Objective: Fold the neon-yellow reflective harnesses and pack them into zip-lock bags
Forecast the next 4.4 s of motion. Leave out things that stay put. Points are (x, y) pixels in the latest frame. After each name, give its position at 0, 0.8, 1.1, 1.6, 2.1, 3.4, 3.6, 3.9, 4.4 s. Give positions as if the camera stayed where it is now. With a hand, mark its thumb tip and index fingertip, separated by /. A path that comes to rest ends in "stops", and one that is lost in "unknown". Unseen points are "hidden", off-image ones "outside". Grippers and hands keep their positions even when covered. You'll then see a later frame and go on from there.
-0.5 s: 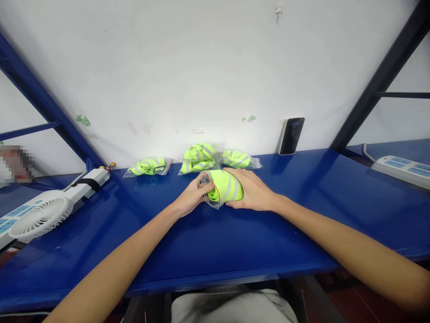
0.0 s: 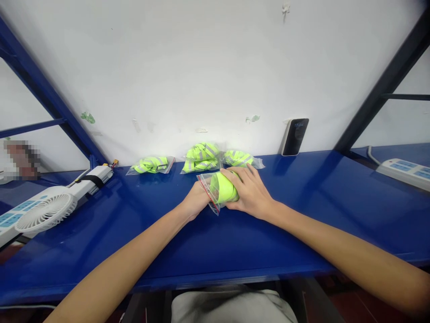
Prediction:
zip-lock bag with neon-yellow reflective harness: (222, 188) (225, 182) (233, 179) (225, 180) (223, 183) (220, 186) (216, 183) (218, 175) (226, 210)
left hand: (229, 191)/(229, 182) (219, 179)/(211, 157) (228, 194)/(222, 162) (229, 195)/(222, 166) (206, 179)/(207, 181) (214, 190)/(212, 172) (208, 181)/(207, 170) (197, 170)/(205, 166) (219, 178)/(223, 180)
right hand: (227, 201)/(220, 171) (225, 197)/(230, 157) (226, 194)/(223, 172) (238, 178)/(243, 183) (237, 181)/(235, 182) (228, 190)/(225, 187) (242, 171)/(238, 171) (238, 173)/(238, 175) (230, 182)/(231, 169)

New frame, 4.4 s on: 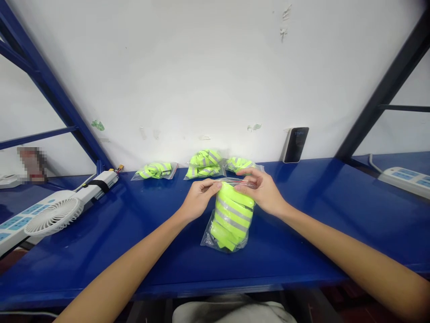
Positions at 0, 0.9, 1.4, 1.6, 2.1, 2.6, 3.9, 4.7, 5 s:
zip-lock bag with neon-yellow reflective harness: (230, 216) (224, 229) (226, 234) (224, 233) (223, 232) (223, 234) (221, 231) (220, 236) (220, 238)
left hand: (224, 185)/(227, 186) (224, 191)/(221, 193) (228, 190)/(229, 197) (228, 192)/(230, 197) (223, 192)/(221, 196) (228, 195)/(227, 200) (223, 193)/(220, 197) (225, 199)/(223, 202) (226, 199)/(225, 202)
right hand: (234, 188)/(235, 176) (232, 192)/(232, 197) (233, 204)/(234, 206) (230, 199)/(229, 204) (229, 197)/(228, 202) (228, 199)/(230, 203) (229, 199)/(231, 202) (227, 200)/(231, 207) (226, 200)/(230, 207)

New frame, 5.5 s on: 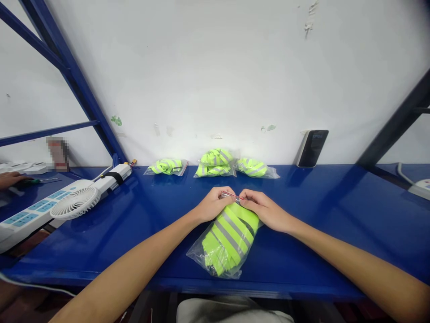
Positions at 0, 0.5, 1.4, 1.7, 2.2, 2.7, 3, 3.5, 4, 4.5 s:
zip-lock bag with neon-yellow reflective harness: (228, 239) (228, 238) (225, 226) (230, 224) (243, 224) (243, 222) (223, 190) (242, 187) (231, 184) (229, 183)
left hand: (237, 199)/(235, 202) (237, 201)/(235, 203) (223, 188)/(221, 192) (223, 188)/(221, 193) (227, 190)/(211, 196) (224, 188)/(225, 189) (210, 164)/(210, 166) (247, 219)/(246, 207) (238, 207)/(235, 207) (236, 200)/(231, 208)
right hand: (238, 199)/(243, 208) (239, 200)/(243, 208) (246, 192)/(249, 199) (250, 190)/(256, 196) (254, 187)/(259, 193) (255, 185)/(266, 196) (251, 196)/(259, 208) (254, 193)/(245, 202) (242, 197)/(242, 206) (241, 198)/(245, 211)

